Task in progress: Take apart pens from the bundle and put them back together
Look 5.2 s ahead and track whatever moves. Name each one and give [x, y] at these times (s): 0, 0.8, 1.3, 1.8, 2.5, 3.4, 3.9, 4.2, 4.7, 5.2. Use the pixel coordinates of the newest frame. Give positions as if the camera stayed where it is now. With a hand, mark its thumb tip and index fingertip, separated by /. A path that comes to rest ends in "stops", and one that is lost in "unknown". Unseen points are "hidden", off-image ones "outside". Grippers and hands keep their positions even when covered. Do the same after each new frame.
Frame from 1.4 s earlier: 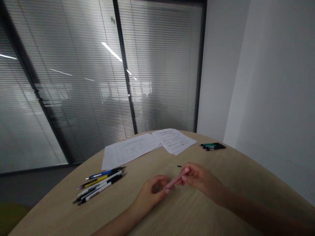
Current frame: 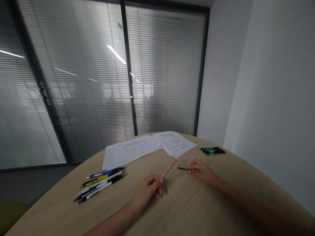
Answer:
pink pen barrel: [168, 170] [166, 168] [167, 169] [165, 170] [161, 168] [167, 175] [171, 179] [164, 173] [165, 175] [167, 175]
thin ink refill: [184, 168] [183, 166] [188, 164] [190, 161] [188, 159] [190, 165] [186, 176] [176, 164] [180, 170] [182, 170]
left hand: [164, 178]/[162, 186] [163, 176]/[160, 186] [163, 177]/[161, 186] [161, 176]/[159, 185] [155, 174]/[155, 180] [159, 180]/[158, 181] [159, 181]/[162, 182] [158, 178]/[160, 179] [158, 178]/[160, 180] [156, 178]/[158, 181]
right hand: [192, 170]/[188, 173] [193, 170]/[184, 172] [194, 167]/[190, 166] [196, 162]/[194, 165] [197, 160]/[194, 162] [196, 161]/[196, 165] [188, 182]/[185, 178] [193, 168]/[187, 167] [192, 165]/[190, 167] [193, 170]/[188, 172]

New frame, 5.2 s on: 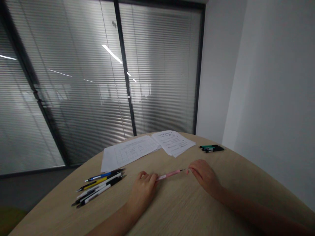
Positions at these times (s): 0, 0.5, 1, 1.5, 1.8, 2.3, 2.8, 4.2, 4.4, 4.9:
thin ink refill: [182, 170] [182, 171] [184, 175] [184, 175] [181, 167] [173, 159] [180, 166] hidden hidden hidden
small pink pen tip cone: [188, 172] hidden hidden hidden hidden [188, 171] [185, 166] [186, 170] stops
left hand: [156, 179]/[158, 181] [156, 178]/[158, 181] [157, 181]/[159, 183] [157, 181]/[160, 184] [158, 179]/[159, 181] [157, 179]/[159, 179] [159, 180]/[160, 182] [160, 183]/[161, 185] stops
right hand: [192, 169]/[188, 171] [189, 171]/[186, 172] [187, 176]/[183, 176] [187, 178]/[183, 175] [188, 172]/[184, 160] [187, 172]/[185, 173] [185, 166]/[182, 166] [185, 170]/[184, 175] [185, 169]/[187, 180] [186, 172]/[185, 173]

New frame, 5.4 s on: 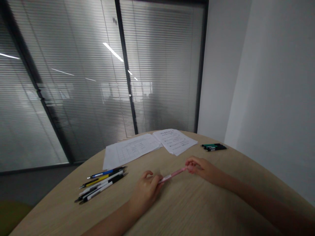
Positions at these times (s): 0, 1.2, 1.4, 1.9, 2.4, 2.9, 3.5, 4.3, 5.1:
pink pen barrel: [172, 175] [173, 176] [174, 178] [173, 177] [174, 178] [176, 186] [173, 171] [153, 198] [152, 197]
left hand: [161, 181]/[163, 182] [162, 183]/[164, 185] [162, 184]/[165, 184] [162, 183]/[163, 184] [162, 184]/[164, 184] [163, 187]/[166, 189] [158, 170]/[163, 167] [148, 162]/[144, 181] [146, 164]/[141, 180]
right hand: [187, 167]/[187, 171] [188, 171]/[187, 172] [188, 170]/[191, 177] [188, 170]/[189, 174] [187, 174]/[191, 178] [188, 186]/[180, 177] [184, 180]/[180, 183] [191, 168]/[187, 166] [190, 170]/[187, 171]

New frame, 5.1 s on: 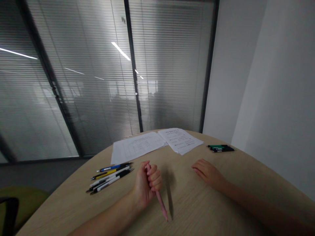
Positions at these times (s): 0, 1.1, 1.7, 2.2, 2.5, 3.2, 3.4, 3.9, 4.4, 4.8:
pink pen barrel: [157, 193] [159, 195] [160, 199] [159, 199] [160, 198] [159, 198] [160, 199] [161, 199] [165, 193] [161, 188]
left hand: [152, 161]/[147, 176] [154, 161]/[150, 178] [157, 164]/[151, 180] [151, 157]/[151, 180] [154, 160]/[152, 180] [154, 160]/[152, 181] [152, 158]/[153, 181] [153, 158]/[154, 181] [160, 163]/[162, 169] [158, 161]/[160, 169]
right hand: [195, 169]/[192, 170] [194, 170]/[192, 172] [194, 170]/[192, 172] [196, 169]/[191, 171] [196, 170]/[192, 171] [196, 170]/[192, 172] [195, 170]/[191, 172] [195, 170]/[191, 171] [192, 170]/[188, 170] [161, 192]/[161, 192]

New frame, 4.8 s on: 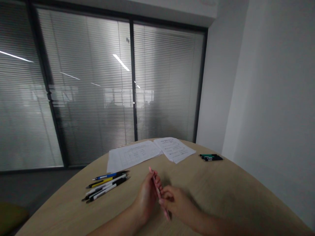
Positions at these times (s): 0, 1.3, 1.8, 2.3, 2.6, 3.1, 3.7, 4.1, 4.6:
pink pen barrel: [159, 193] [212, 161] [212, 160] [212, 160] [215, 161] stops
white pen with black grip: [107, 189] [107, 189] [107, 189] [107, 189] [107, 189] [107, 189] [125, 190] [146, 191] [165, 194]
left hand: [155, 169]/[157, 177] [175, 210]/[178, 214] unknown
right hand: [157, 200]/[157, 200] [220, 160]/[216, 163] [219, 159]/[217, 162] [217, 159]/[218, 162] [197, 162]/[198, 167] [185, 176]/[183, 178] [186, 176]/[183, 179] [185, 175]/[183, 178] [172, 187]/[176, 203]

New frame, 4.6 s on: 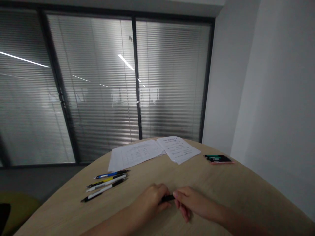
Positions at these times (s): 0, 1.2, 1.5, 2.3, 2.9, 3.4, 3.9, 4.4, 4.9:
white pen with black grip: [163, 199] [170, 178] [172, 177] [172, 180] [171, 179] [171, 179] [172, 180] [170, 177] [169, 176]
left hand: [166, 205]/[169, 199] [158, 175]/[158, 186] [159, 178]/[159, 181] [163, 186]/[162, 182] [159, 177]/[158, 192] [160, 177]/[158, 190] [161, 178]/[158, 191] [158, 176]/[157, 188] [157, 175]/[156, 186]
right hand: [172, 190]/[177, 207] [184, 175]/[185, 188] [187, 173]/[189, 187] [187, 173]/[189, 187] [184, 176]/[186, 185] [184, 176]/[186, 187] [185, 174]/[186, 187] [184, 179]/[184, 178] [186, 176]/[185, 174]

